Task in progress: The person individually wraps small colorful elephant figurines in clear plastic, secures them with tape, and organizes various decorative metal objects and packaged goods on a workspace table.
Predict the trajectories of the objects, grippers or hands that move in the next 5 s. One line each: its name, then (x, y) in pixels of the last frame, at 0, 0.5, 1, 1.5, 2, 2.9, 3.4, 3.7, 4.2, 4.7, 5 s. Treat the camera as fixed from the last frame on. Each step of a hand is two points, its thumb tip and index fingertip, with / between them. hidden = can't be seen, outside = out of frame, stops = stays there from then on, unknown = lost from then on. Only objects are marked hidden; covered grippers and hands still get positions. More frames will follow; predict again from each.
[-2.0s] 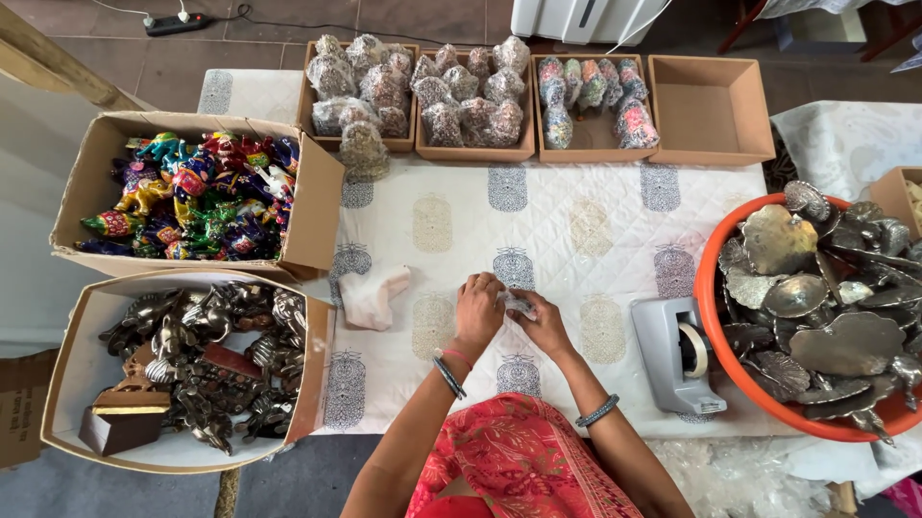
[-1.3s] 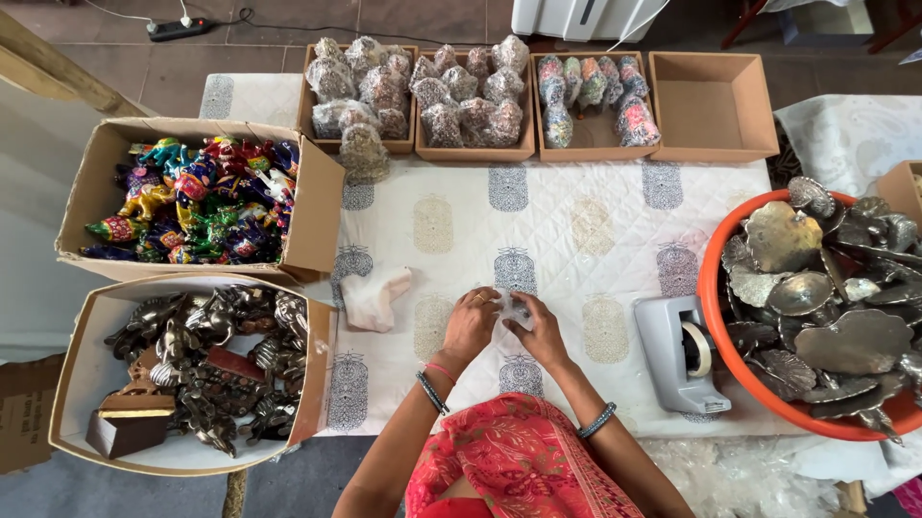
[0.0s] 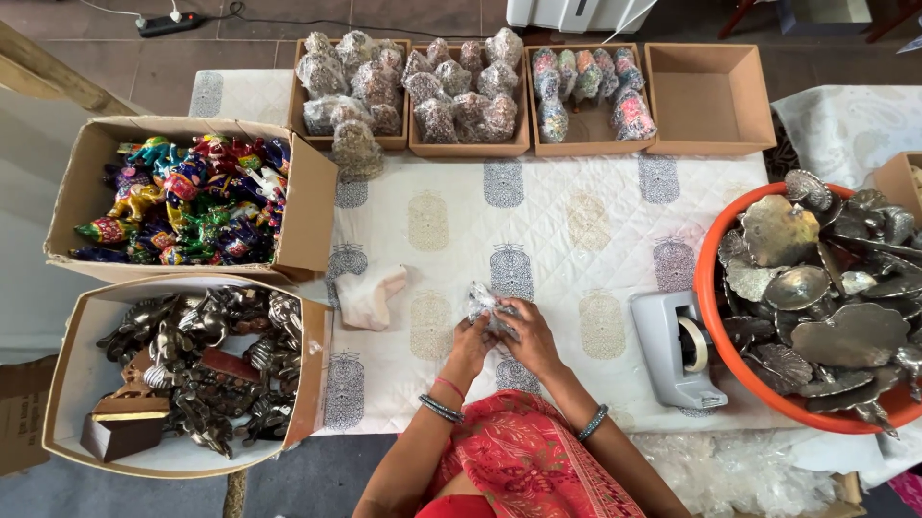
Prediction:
left hand: (485, 312)/(472, 317) (490, 314)/(487, 312) (467, 319)/(483, 319) (491, 320)/(488, 311) stops
right hand: (499, 337)/(495, 312) (506, 316)/(501, 304) (500, 319)/(488, 311) (499, 320)/(488, 309) (501, 307)/(496, 297) (502, 316)/(498, 308) (614, 357)/(613, 349) (730, 395)/(735, 387) (711, 388)/(714, 384) (735, 412)/(732, 407) (718, 417)/(714, 423)

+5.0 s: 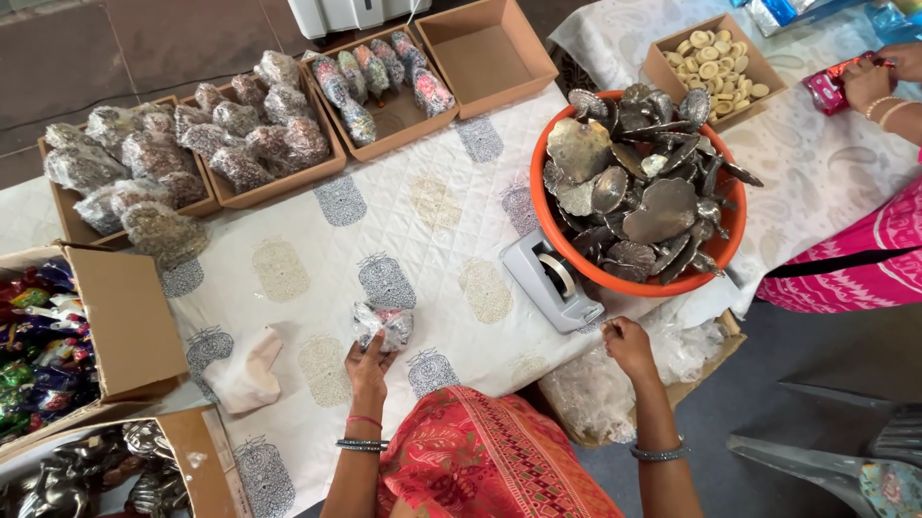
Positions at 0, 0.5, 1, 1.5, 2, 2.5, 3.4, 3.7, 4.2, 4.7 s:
plastic-wrapped colorful figurine: (383, 327) (372, 328) (368, 335) (371, 334) (374, 334) (384, 345) (391, 337) (386, 323) (421, 272) (406, 102)
left hand: (383, 333)/(375, 332) (377, 331)/(374, 330) (382, 334)/(373, 331) (379, 334)/(375, 331) (378, 336)/(373, 329) (383, 352)/(380, 333) (383, 334)/(390, 321) (381, 327)/(369, 307) (353, 316)/(330, 310) (352, 319)/(324, 312)
right hand: (604, 325)/(603, 332) (581, 355)/(589, 362) (379, 327)/(386, 325) (386, 330)/(404, 306) (430, 325)/(432, 314) (411, 349)/(409, 332) (422, 318)/(415, 287) (415, 332)/(414, 312) (446, 284)/(445, 266) (438, 124)/(443, 103)

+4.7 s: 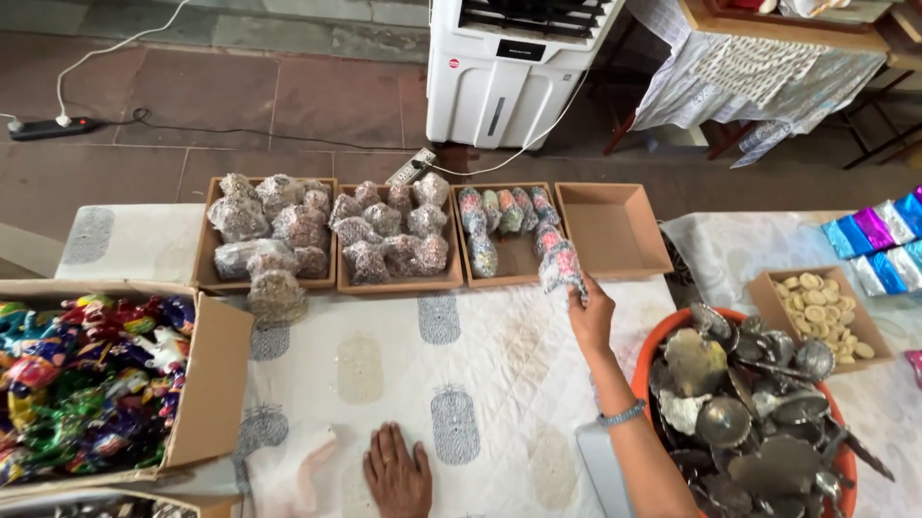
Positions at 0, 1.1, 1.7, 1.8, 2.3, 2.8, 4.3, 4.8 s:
plastic-wrapped colorful figurine: (560, 268) (529, 245) (525, 254) stops
left hand: (417, 443)/(391, 424) (418, 446)/(391, 426) (418, 439)/(392, 420) (420, 437)/(393, 417) (394, 475)/(393, 460) (67, 458)/(77, 442) (134, 355)/(126, 349) (134, 352)/(122, 343)
right hand: (570, 285)/(581, 268) (534, 266)/(547, 245) (458, 423)/(465, 402) (460, 420)/(466, 398) (461, 402)/(464, 378) (472, 411)/(476, 392) (470, 424)/(475, 406) (471, 423)/(476, 405)

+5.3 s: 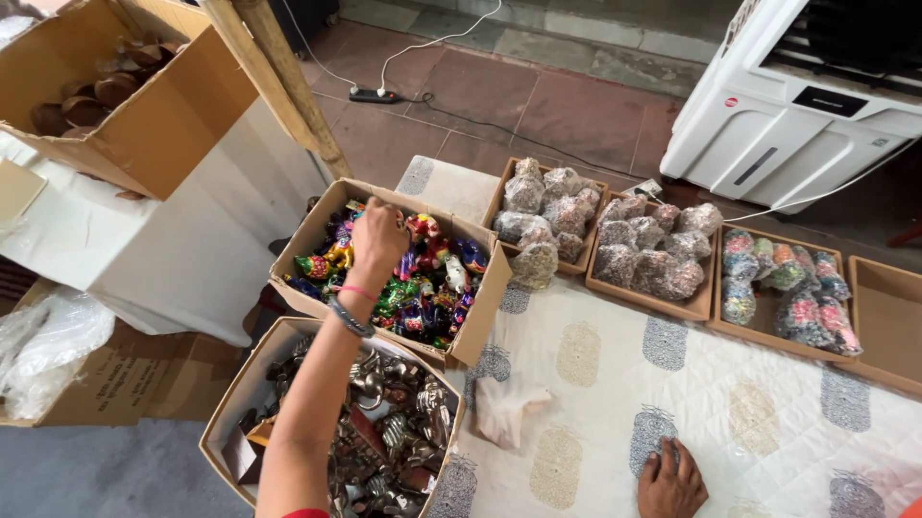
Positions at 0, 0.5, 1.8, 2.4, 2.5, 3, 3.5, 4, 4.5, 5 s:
purple horse figurine with red saddle: (399, 230) (521, 350) (556, 414) stops
green painted animal figurine: (395, 277) (395, 277) (395, 277) (402, 272) (401, 273) (417, 232) (429, 280) stops
left hand: (400, 231)/(397, 213) (506, 347)/(499, 321) (367, 248)/(353, 237) (418, 272)/(419, 273) (421, 274)/(417, 274) (400, 229)/(398, 238) (392, 287)/(391, 279) (387, 313)/(383, 298) (386, 271)/(386, 266) (538, 422)/(547, 390)

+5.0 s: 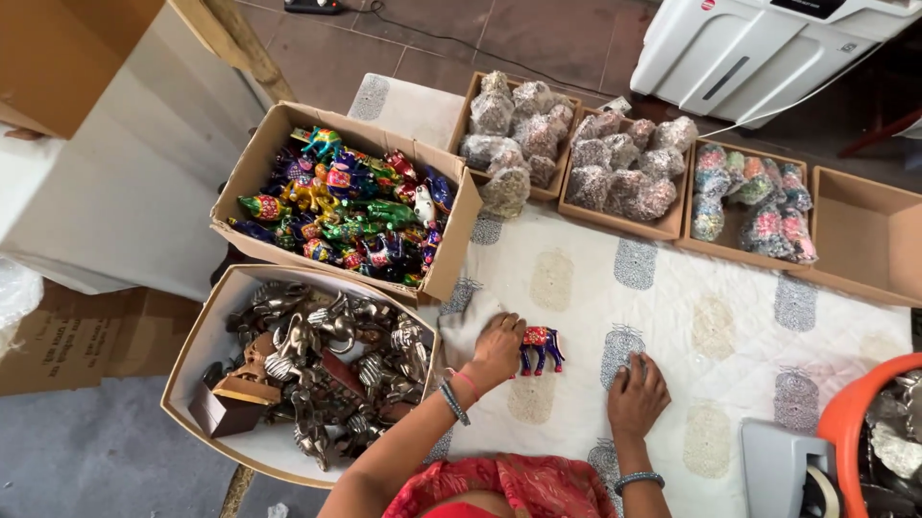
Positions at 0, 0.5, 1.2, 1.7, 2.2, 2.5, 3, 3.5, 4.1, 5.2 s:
white wiping cloth: (465, 331) (459, 344) (507, 396) (647, 409) (652, 413) (638, 400) (573, 368) (614, 362) (590, 406) (588, 383)
purple horse figurine with red saddle: (536, 342) (536, 342) (536, 342) (550, 340) (536, 344) (559, 361) (570, 397) (584, 375) stops
left hand: (513, 352)/(520, 320) (497, 345)/(487, 311) (505, 416)/(479, 391) (563, 371)/(558, 345) (503, 346)/(503, 327) (537, 369)/(531, 356) (567, 399)/(569, 381) (558, 390)/(561, 370) (555, 382)/(554, 364) (546, 380)/(541, 371)
right hand: (623, 368)/(631, 354) (622, 370)/(630, 355) (605, 370)/(617, 350) (632, 402)/(643, 379) (630, 430)/(641, 401) (635, 400)/(638, 378) (576, 366)/(578, 348) (620, 343)/(619, 338) (589, 397)/(593, 369) (595, 375)/(587, 350)

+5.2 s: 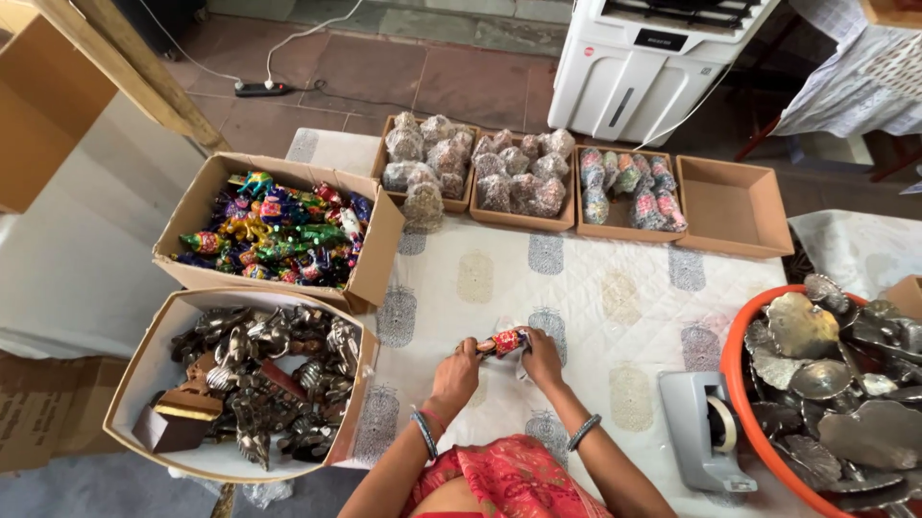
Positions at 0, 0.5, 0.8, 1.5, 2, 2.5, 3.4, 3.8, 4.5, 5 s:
white wiping cloth: (519, 354) (527, 352) (503, 343) (486, 319) (509, 331) (523, 344) (503, 334) (528, 334) (516, 334) (505, 353)
right hand: (527, 349)/(518, 328) (531, 358)/(529, 337) (504, 368)/(498, 334) (509, 344)/(493, 322) (515, 333)/(491, 325) (526, 347)/(525, 326) (507, 371)/(499, 337) (534, 352)/(530, 326) (519, 337)/(502, 319) (500, 360)/(518, 337)

